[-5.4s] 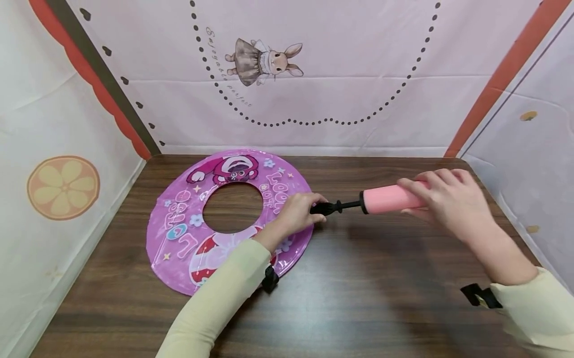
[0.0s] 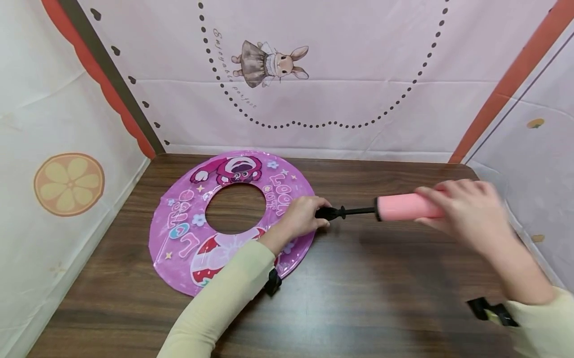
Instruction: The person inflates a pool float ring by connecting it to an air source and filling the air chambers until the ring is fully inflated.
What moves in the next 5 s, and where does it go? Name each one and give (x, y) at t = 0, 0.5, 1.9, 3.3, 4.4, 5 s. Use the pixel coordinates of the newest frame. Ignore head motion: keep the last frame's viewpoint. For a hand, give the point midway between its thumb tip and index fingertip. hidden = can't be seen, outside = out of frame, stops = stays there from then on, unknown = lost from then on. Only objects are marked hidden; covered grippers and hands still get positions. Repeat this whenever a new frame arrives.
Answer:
pink hand air pump with black nozzle: (396, 207) (361, 208) (364, 210) (370, 213) (361, 212) (419, 208)
right hand: (420, 203) (378, 206) (379, 206) (384, 211) (375, 210) (438, 209)

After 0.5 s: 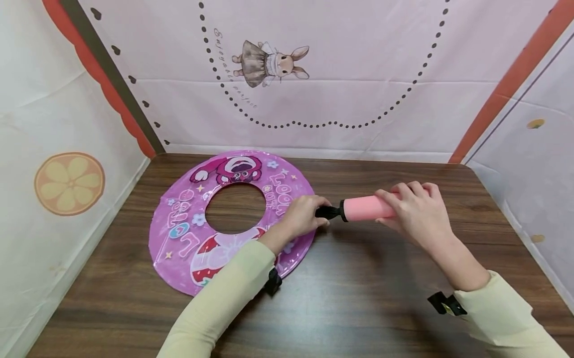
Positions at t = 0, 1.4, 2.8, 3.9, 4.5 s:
pink hand air pump with black nozzle: (361, 208) (364, 210) (370, 213) (361, 212) (419, 208)
right hand: (378, 206) (379, 206) (384, 211) (375, 210) (438, 209)

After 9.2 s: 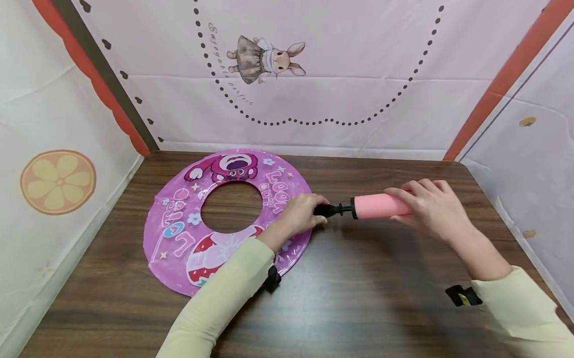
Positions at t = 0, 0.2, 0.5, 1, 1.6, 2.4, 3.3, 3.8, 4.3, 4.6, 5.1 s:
pink hand air pump with black nozzle: (372, 206) (396, 202) (419, 196) (361, 206) (412, 203) (356, 203) (378, 209) (357, 204) (388, 202) (420, 198) (362, 205)
right hand: (385, 206) (416, 201) (444, 196) (376, 205) (435, 203) (370, 201) (399, 204) (371, 204) (410, 199) (451, 197) (378, 203)

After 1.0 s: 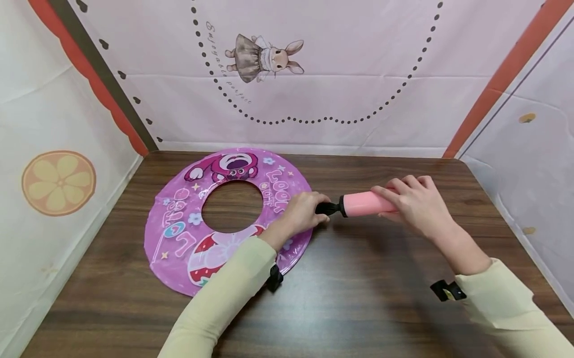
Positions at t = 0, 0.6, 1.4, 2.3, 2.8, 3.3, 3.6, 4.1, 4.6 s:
pink hand air pump with black nozzle: (361, 204) (413, 200) (356, 201) (379, 207) (357, 202) (388, 200) (420, 195) (363, 204) (379, 203)
right hand: (376, 203) (436, 200) (370, 199) (400, 202) (372, 202) (411, 196) (452, 195) (378, 201) (397, 202)

